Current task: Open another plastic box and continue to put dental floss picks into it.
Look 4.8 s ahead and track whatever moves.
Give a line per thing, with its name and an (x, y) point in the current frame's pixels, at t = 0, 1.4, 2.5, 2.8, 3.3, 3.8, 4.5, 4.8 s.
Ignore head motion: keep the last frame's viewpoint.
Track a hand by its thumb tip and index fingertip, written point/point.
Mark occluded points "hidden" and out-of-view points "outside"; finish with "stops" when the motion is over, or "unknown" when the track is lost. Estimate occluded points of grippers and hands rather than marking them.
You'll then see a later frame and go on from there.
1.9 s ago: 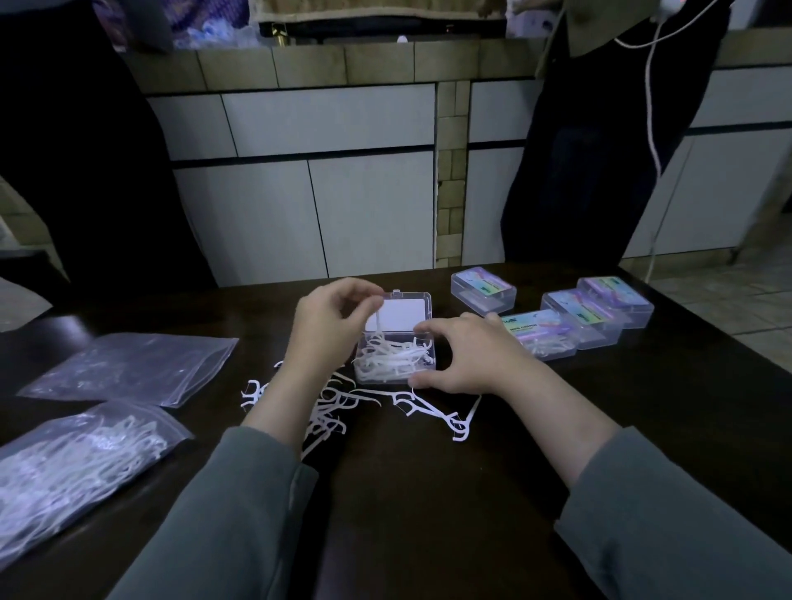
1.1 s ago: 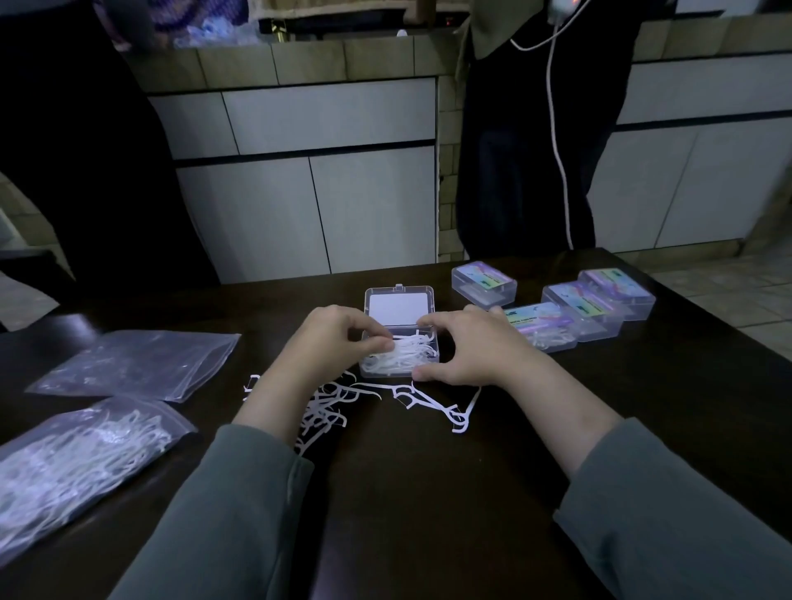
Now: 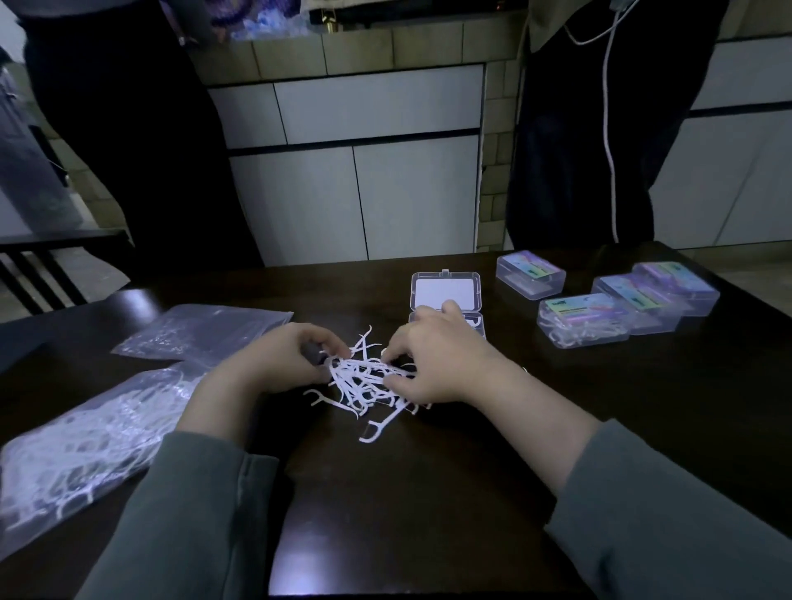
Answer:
small bunch of white floss picks: (351, 351) (371, 330) (423, 274) (416, 271) (439, 306) (450, 325) hidden hidden
small bunch of white floss picks: (390, 369) (446, 347) (453, 323) (439, 331) hidden hidden hidden hidden
left hand: (333, 373)/(354, 357) (379, 342)/(374, 339) (427, 277)/(425, 270) (418, 272)/(416, 267) (455, 304)/(451, 297) (459, 325)/(460, 323) (423, 316)/(425, 314) (424, 319)/(420, 320)
right hand: (377, 370)/(384, 364) (443, 344)/(445, 335) (444, 300)/(444, 288) (419, 312)/(432, 307) (455, 339)/(473, 281) (453, 344)/(461, 296) (453, 346)/(462, 297) (452, 351)/(463, 295)

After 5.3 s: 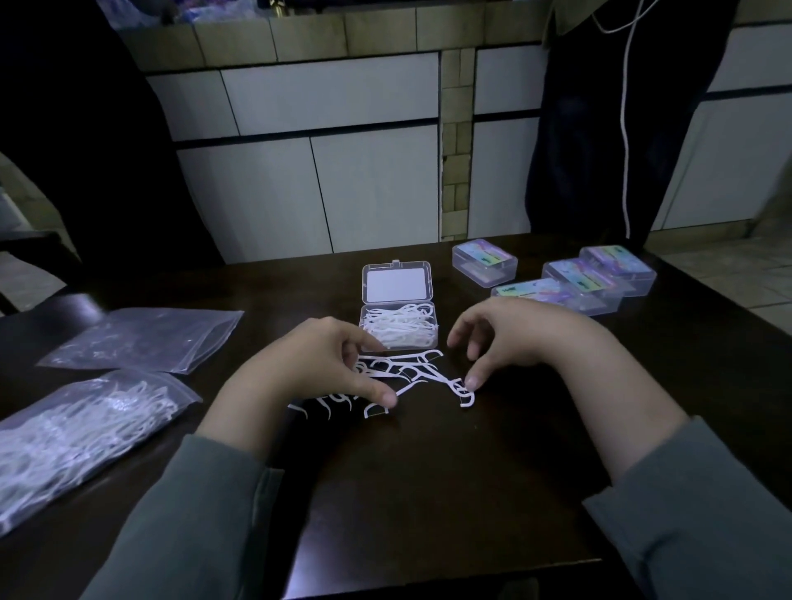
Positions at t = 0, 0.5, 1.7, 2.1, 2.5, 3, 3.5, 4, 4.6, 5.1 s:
small bunch of white floss picks: (402, 367) (390, 368) (374, 354) (391, 306) (355, 267) (388, 269) (394, 309) (421, 319) hidden hidden
left hand: (399, 401)/(389, 352) (390, 403)/(380, 364) (355, 353)/(352, 356) (356, 305)/(355, 307) (353, 272)/(353, 273) (390, 273)/(390, 271) (387, 306)/(390, 300) (428, 315)/(436, 312) (438, 317)/(439, 314) (422, 312)/(425, 311)
right hand: (463, 387)/(444, 345) (400, 376)/(409, 333) (410, 345)/(406, 341) (432, 299)/(429, 290) (423, 290)/(414, 286) (403, 296)/(410, 285) (405, 339)/(413, 287) (406, 352)/(411, 305) (408, 356)/(407, 309) (403, 356)/(404, 311)

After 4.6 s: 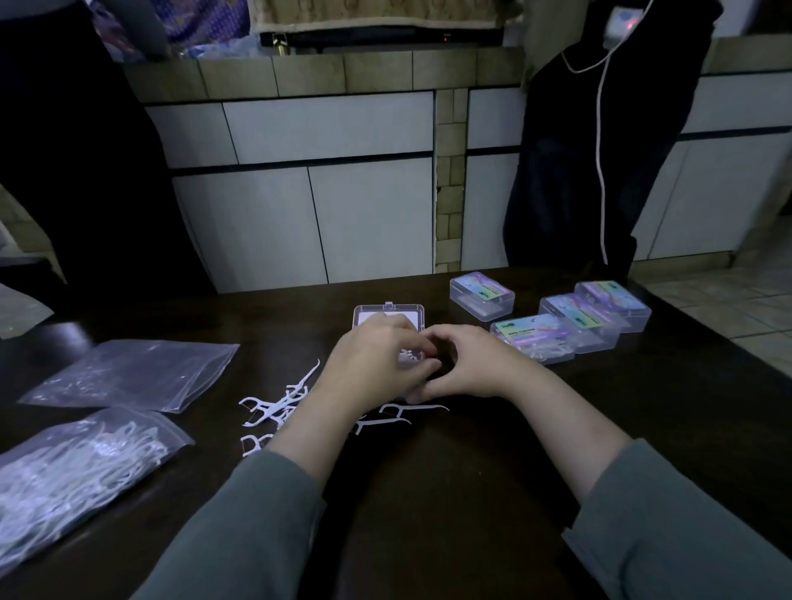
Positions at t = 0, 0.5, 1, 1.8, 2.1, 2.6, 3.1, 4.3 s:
left hand: (438, 355)/(439, 351) (422, 349)/(425, 348) (349, 346)/(356, 346) (441, 359)/(441, 355) (425, 347)/(424, 347) (368, 306)/(356, 279) (385, 375)/(391, 358) (383, 372)/(381, 361)
right hand: (408, 395)/(406, 345) (403, 396)/(404, 347) (401, 391)/(406, 338) (406, 393)/(404, 342) (406, 392)/(405, 341) (403, 387)/(413, 324) (408, 379)/(417, 328) (407, 368)/(405, 327)

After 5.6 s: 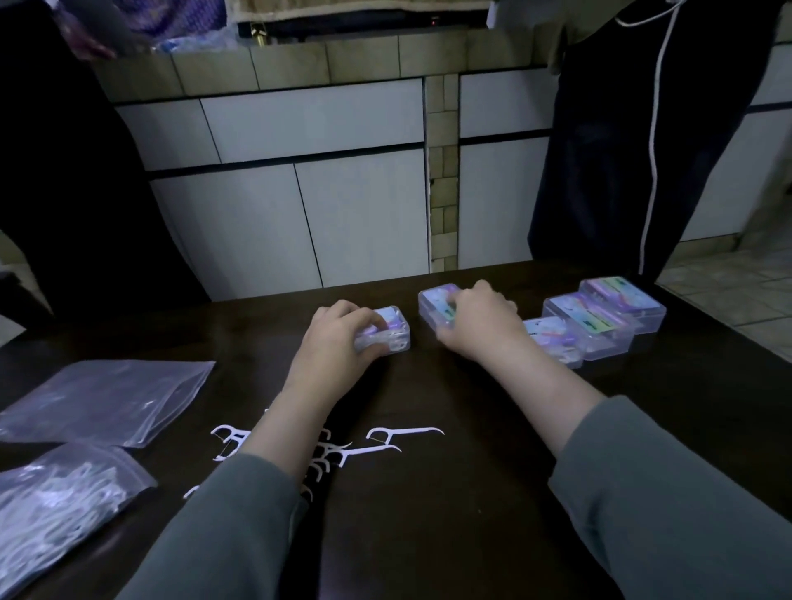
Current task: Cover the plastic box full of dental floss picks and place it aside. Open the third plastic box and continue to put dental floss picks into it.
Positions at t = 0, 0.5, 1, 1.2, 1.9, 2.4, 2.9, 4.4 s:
clear plastic box with colorful label: (379, 332) (347, 319) (340, 320) stops
clear plastic box with colorful label: (447, 308) (392, 356) (403, 367) (402, 381) (404, 386) (395, 387) (407, 370) (403, 366)
left hand: (388, 344)/(381, 324) (354, 328)/(352, 313) (410, 367)/(397, 335) (389, 385)/(410, 347) (402, 348)/(392, 350) (380, 363)/(374, 350) (384, 349)/(384, 344) (262, 466)/(310, 407)
right hand: (440, 327)/(454, 297) (356, 383)/(399, 340) (417, 380)/(403, 320) (413, 402)/(408, 331) (415, 409)/(418, 331) (403, 416)/(414, 343) (411, 408)/(424, 332) (301, 464)/(312, 400)

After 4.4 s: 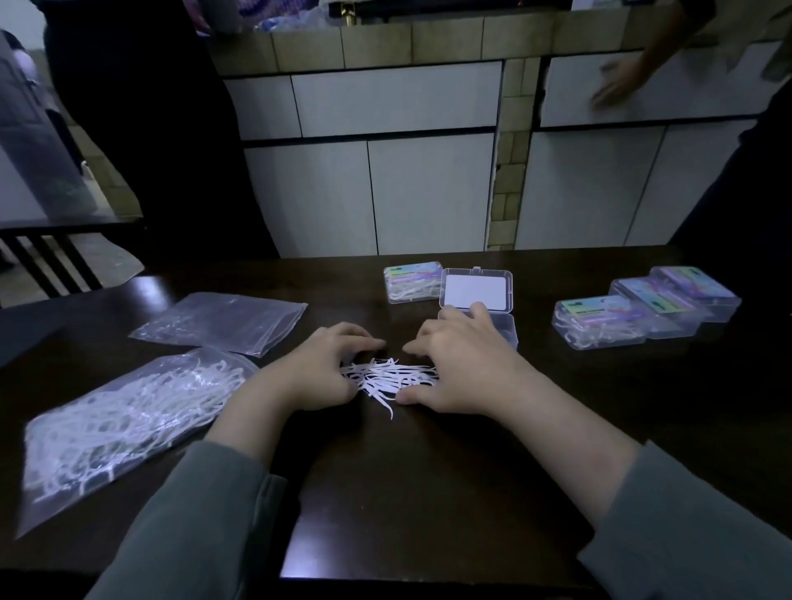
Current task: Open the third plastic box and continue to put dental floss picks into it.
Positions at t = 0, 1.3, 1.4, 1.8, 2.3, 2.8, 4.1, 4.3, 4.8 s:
small bunch of white floss picks: (398, 376) (441, 316) (455, 310) (487, 308) (469, 333) hidden (459, 342) (459, 342) hidden
small bunch of white floss picks: (363, 374) (375, 333) (378, 323) (431, 287) (448, 290) (486, 330) hidden hidden hidden
small bunch of white floss picks: hidden (441, 373) (441, 373) (441, 373) (441, 373) (441, 373) (426, 373) (416, 375) (408, 375)
left hand: (351, 384)/(391, 345) (374, 328)/(376, 327) (376, 318)/(379, 318) (436, 282)/(433, 282) (455, 286)/(452, 289) (491, 330)/(489, 321) (365, 381)/(374, 346) (360, 380)/(374, 349) (400, 376)/(393, 360)
right hand: (387, 383)/(394, 338) (455, 310)/(458, 308) (472, 304)/(476, 298) (507, 298)/(510, 292) (478, 314)/(479, 305) (474, 351)/(485, 299) (447, 376)/(463, 363) (454, 371)/(457, 363) (413, 374)/(415, 346)

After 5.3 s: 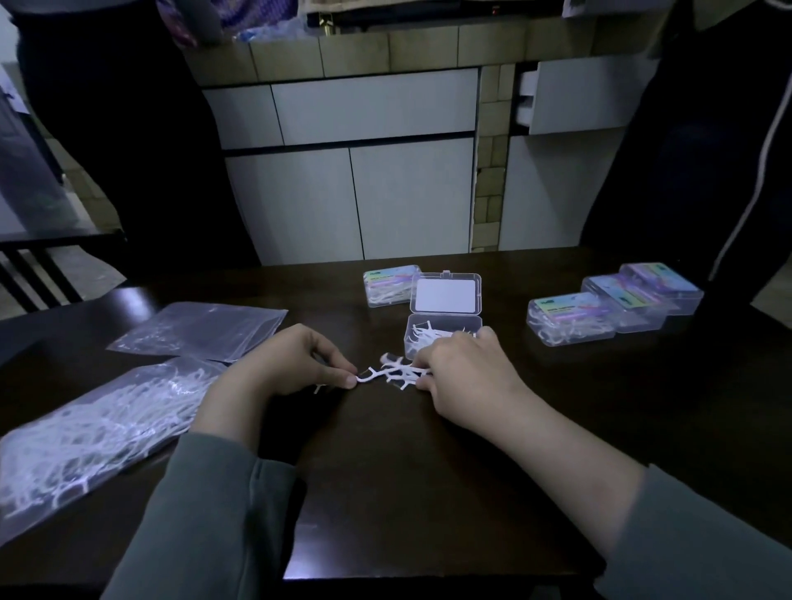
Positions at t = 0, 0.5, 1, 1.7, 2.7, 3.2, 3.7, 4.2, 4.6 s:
small bunch of white floss picks: (396, 371) (395, 376) (412, 374) (433, 325) (454, 333) (442, 343) stops
left hand: (358, 383)/(356, 377) (347, 377)/(342, 380) (385, 360)/(395, 350) (400, 289)/(402, 293) (458, 318)/(453, 322) (463, 303)/(473, 296) (422, 319)/(408, 325) (424, 386)/(422, 387) (427, 379)/(428, 385)
right hand: (411, 367)/(412, 354) (418, 365)/(423, 358) (432, 366)/(432, 358) (439, 327)/(443, 315) (445, 367)/(453, 314) (445, 366)/(454, 311) (447, 365)/(453, 309) stops

